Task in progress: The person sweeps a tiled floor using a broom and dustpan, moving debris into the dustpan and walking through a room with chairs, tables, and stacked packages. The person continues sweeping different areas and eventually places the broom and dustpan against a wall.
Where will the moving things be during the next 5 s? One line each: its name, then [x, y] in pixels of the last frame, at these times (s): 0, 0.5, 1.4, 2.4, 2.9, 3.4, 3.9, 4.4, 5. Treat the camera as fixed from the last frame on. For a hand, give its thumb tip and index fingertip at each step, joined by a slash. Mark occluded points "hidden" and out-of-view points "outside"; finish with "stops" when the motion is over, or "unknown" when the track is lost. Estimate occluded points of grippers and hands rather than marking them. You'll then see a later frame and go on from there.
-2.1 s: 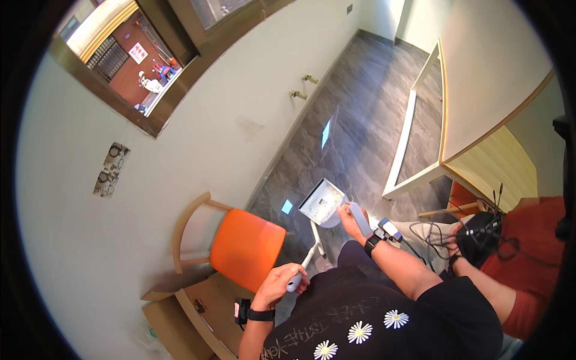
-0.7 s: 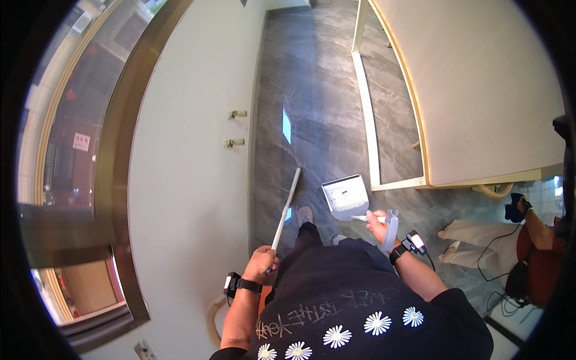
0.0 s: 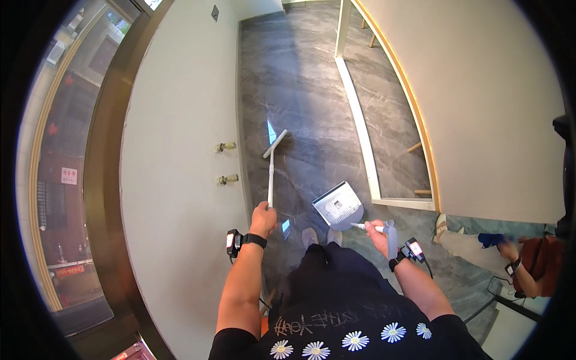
white long-handled broom: [271, 173] [321, 188] [298, 74] [321, 50] [339, 109] [334, 104] [353, 169] [350, 140] [369, 225]
white and gray long-handled dustpan: [339, 206] [358, 189] [346, 142] [350, 111] [360, 121] [372, 147] [389, 182] [385, 180] [394, 223]
left hand: [271, 209]/[271, 204] [306, 241]/[305, 234] [287, 100]/[287, 100] [313, 70]/[311, 72] [303, 129]/[306, 129] [301, 127]/[302, 125] [320, 203]/[319, 198] [316, 163]/[317, 159] [337, 246]/[338, 238]
right hand: [366, 225]/[368, 229] [373, 209]/[374, 211] [367, 176]/[367, 178] [368, 143]/[368, 146] [375, 151]/[374, 155] [384, 182]/[384, 185] [396, 213]/[395, 216] [394, 217]/[393, 219] [402, 254]/[400, 256]

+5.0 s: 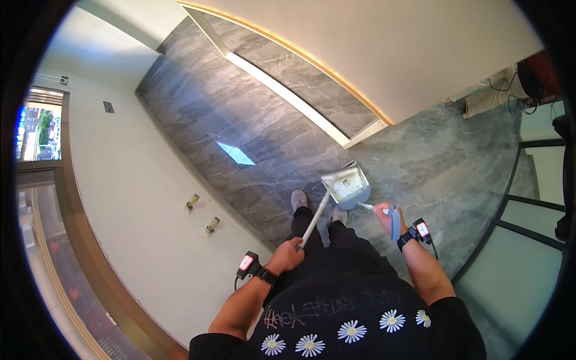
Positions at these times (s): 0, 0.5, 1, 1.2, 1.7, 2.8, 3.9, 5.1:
white long-handled broom: [320, 209] [289, 185] [336, 216] [331, 197] [351, 221] [203, 176] [136, 100] [130, 70]
white and gray long-handled dustpan: [347, 187] [357, 193] [367, 195] [370, 197] [376, 211] [262, 165] [182, 80] [156, 53]
left hand: [300, 249]/[301, 239] [283, 231]/[280, 222] [308, 256]/[310, 247] [308, 242]/[308, 233] [326, 248]/[328, 239] [198, 221]/[202, 213] [133, 124]/[138, 125] [131, 77]/[134, 78]
right hand: [375, 209]/[376, 212] [384, 216]/[385, 218] [392, 217]/[392, 219] [398, 224]/[398, 227] [401, 231]/[401, 234] [308, 189]/[310, 191] [202, 74]/[204, 75] [161, 49]/[164, 50]

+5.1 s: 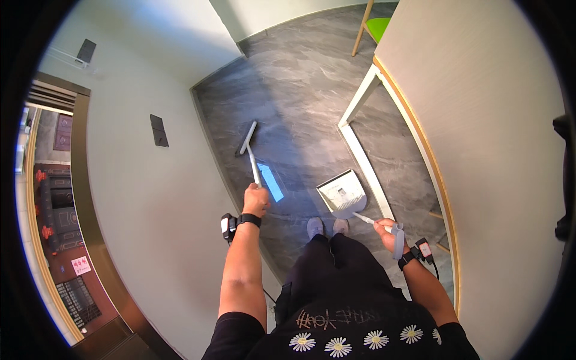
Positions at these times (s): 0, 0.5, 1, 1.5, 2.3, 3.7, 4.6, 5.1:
white long-handled broom: [253, 160] [317, 169] [333, 228] [343, 216] [351, 212] [375, 287] [369, 296] [382, 287]
white and gray long-handled dustpan: [343, 194] [352, 192] [363, 201] [373, 207] [376, 214] [398, 272] [397, 276] [396, 279]
left hand: [262, 191]/[263, 186] [309, 218]/[306, 215] [300, 279]/[299, 267] [325, 269]/[323, 258] [335, 261]/[332, 254] [347, 319]/[346, 308] [345, 328]/[344, 317] [361, 319]/[360, 311]
right hand: [376, 225]/[376, 225] [381, 219]/[382, 221] [388, 226]/[389, 226] [395, 231]/[396, 230] [401, 241]/[401, 242] [412, 292]/[411, 292] stops

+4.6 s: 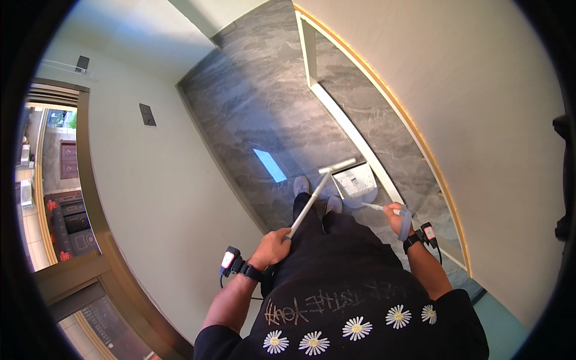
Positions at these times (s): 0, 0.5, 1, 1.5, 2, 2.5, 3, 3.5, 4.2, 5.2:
white long-handled broom: [313, 198] [331, 191] [280, 193] [242, 189] [214, 121] [180, 137] [183, 90] [149, 71] [156, 52] [171, 19]
white and gray long-handled dustpan: [356, 185] [358, 192] [350, 194] [302, 167] [269, 111] [258, 111] [240, 91] [204, 59] [193, 40] [206, 19]
left hand: [288, 239]/[289, 228] [312, 233]/[314, 226] [265, 239]/[264, 231] [246, 229]/[245, 225] [201, 159]/[207, 160] [187, 157]/[189, 158] [178, 119]/[183, 120] [153, 80]/[155, 81] [151, 62]/[155, 65] [157, 33]/[161, 35]
right hand: [385, 208]/[385, 211] [387, 213]/[387, 216] [383, 214]/[383, 216] [337, 185]/[338, 186] [298, 118]/[301, 120] [294, 119]/[296, 121] [270, 92]/[273, 95] [219, 53]/[221, 55] [206, 29]/[209, 31] [213, 17]/[214, 19]

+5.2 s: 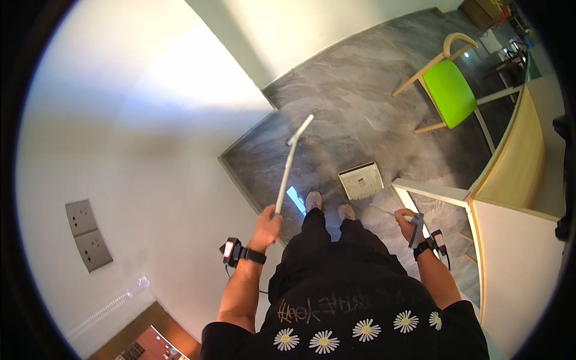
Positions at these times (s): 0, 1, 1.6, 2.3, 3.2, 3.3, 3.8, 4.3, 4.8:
white long-handled broom: [288, 167] [338, 150] [372, 201] [325, 69] [359, 38] [365, 27] [374, 39] [367, 27] [368, 41]
white and gray long-handled dustpan: [362, 184] [373, 178] [391, 185] [395, 158] [396, 137] [405, 132] [400, 131] [399, 123] [398, 120]
left hand: [281, 218]/[279, 209] [315, 196]/[314, 187] [341, 236]/[340, 223] [314, 97]/[312, 95] [343, 53]/[342, 53] [352, 44]/[350, 44] [355, 51]/[354, 51] [352, 41]/[350, 40] [342, 48]/[339, 49]
right hand: [398, 216]/[397, 217] [397, 213]/[397, 213] [409, 218]/[408, 219] [412, 201]/[411, 202] [405, 186]/[404, 186] [414, 181]/[413, 181] [411, 179]/[410, 178] [411, 171]/[410, 170] [411, 165]/[410, 165]

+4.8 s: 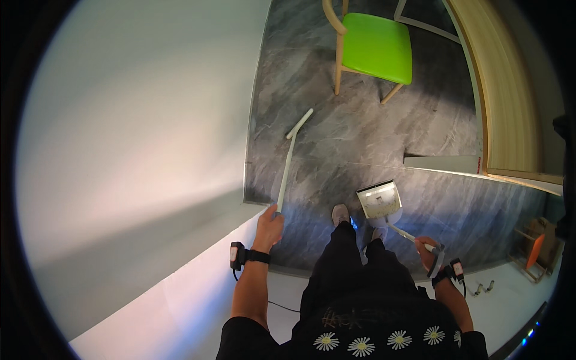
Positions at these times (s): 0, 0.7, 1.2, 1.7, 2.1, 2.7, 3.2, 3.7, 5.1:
white long-handled broom: [288, 164] [348, 190] [398, 197] [418, 203] [417, 222] [425, 251] [425, 234] [420, 240] [441, 236]
white and gray long-handled dustpan: [380, 203] [398, 193] [426, 196] [437, 207] [442, 215] [445, 229] [448, 234] [448, 239] [456, 253]
left hand: [279, 215]/[276, 205] [335, 255]/[331, 241] [368, 256]/[365, 240] [396, 252]/[394, 242] [385, 274]/[382, 260] [393, 295]/[393, 282] [403, 278]/[400, 265] [394, 286]/[391, 271] [419, 275]/[415, 264]
right hand: [417, 244]/[416, 242] [427, 231]/[426, 230] [444, 237]/[444, 237] [452, 244]/[451, 243] [454, 249]/[453, 248] [454, 257]/[454, 257] [457, 260]/[457, 261] [460, 266]/[459, 267] [464, 281]/[464, 282]

